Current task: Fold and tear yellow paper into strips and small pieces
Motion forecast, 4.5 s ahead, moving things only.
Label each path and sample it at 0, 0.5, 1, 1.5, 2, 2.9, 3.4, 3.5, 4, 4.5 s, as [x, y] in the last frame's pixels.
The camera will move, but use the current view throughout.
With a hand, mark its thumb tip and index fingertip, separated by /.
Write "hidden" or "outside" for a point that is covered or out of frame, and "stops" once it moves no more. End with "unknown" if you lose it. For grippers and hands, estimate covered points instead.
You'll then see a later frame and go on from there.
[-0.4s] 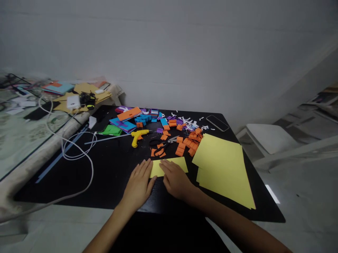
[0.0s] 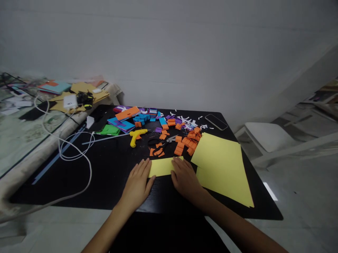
left hand: [154, 175]/[154, 162] [154, 175]/[153, 161] [154, 175]/[153, 161] [154, 175]/[154, 161] [154, 175]/[153, 161] [161, 175]/[162, 162] [164, 174]/[163, 161] [157, 174]/[156, 161] [150, 174]/[149, 162] [150, 174]/[148, 161]
right hand: [173, 171]/[169, 161] [166, 171]/[162, 162] [174, 168]/[173, 161] [164, 172]/[161, 161] [165, 171]/[162, 162] [179, 168]/[175, 160] [179, 168]/[175, 160] [179, 168]/[175, 160] [172, 168]/[168, 163] [161, 170]/[158, 162]

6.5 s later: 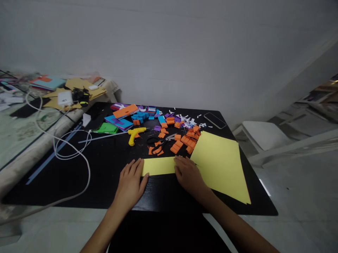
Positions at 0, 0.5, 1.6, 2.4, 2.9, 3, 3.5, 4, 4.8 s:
right hand: [176, 166]/[172, 159] [161, 169]/[163, 157] [179, 165]/[177, 156] [151, 171]/[147, 159] [178, 164]/[174, 157] [175, 161]/[173, 160] [149, 159]/[152, 161] [175, 156]/[177, 160] [173, 157]/[175, 162]

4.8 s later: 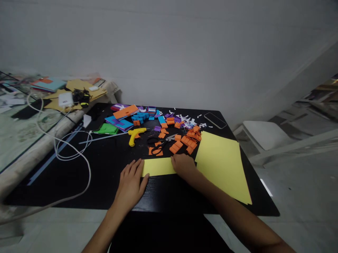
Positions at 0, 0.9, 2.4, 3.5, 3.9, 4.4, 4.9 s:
left hand: [146, 174]/[145, 161] [147, 174]/[145, 161] [145, 174]/[144, 163] [155, 160]/[152, 167] [138, 161]/[135, 172] [157, 161]/[154, 168] [154, 160]/[151, 166]
right hand: [173, 157]/[175, 162] [173, 155]/[176, 159] [178, 163]/[179, 165] unknown

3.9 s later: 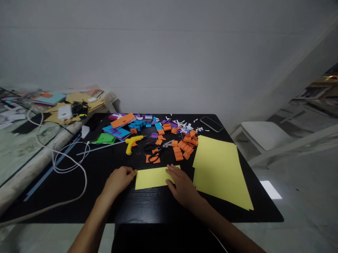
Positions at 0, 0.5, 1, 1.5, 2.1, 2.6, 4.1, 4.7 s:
folded yellow paper: [158, 177] [161, 177] [159, 177] [158, 178] [159, 178] [158, 178] [167, 169] [168, 159]
left hand: [136, 170]/[133, 181] [155, 169]/[152, 175] [152, 167]/[150, 174] [134, 170]/[132, 180] [160, 155]/[156, 162] [162, 159]/[158, 164] [161, 167]/[165, 162] [156, 154]/[156, 154]
right hand: [169, 180]/[165, 171] [169, 180]/[164, 170] [169, 180]/[165, 171] [170, 184]/[165, 172] [171, 181]/[167, 175] [165, 182]/[162, 172] [171, 165]/[173, 158] [179, 151]/[178, 152]

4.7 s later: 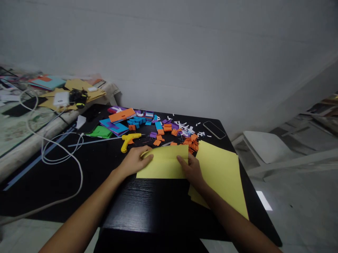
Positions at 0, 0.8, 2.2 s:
folded yellow paper: [164, 162] [168, 153] [164, 201]
left hand: [153, 155]/[153, 155] [152, 150]/[152, 147] [159, 159]/[156, 162]
right hand: [177, 156]/[176, 157] [184, 154]/[184, 151] [159, 169]/[160, 169]

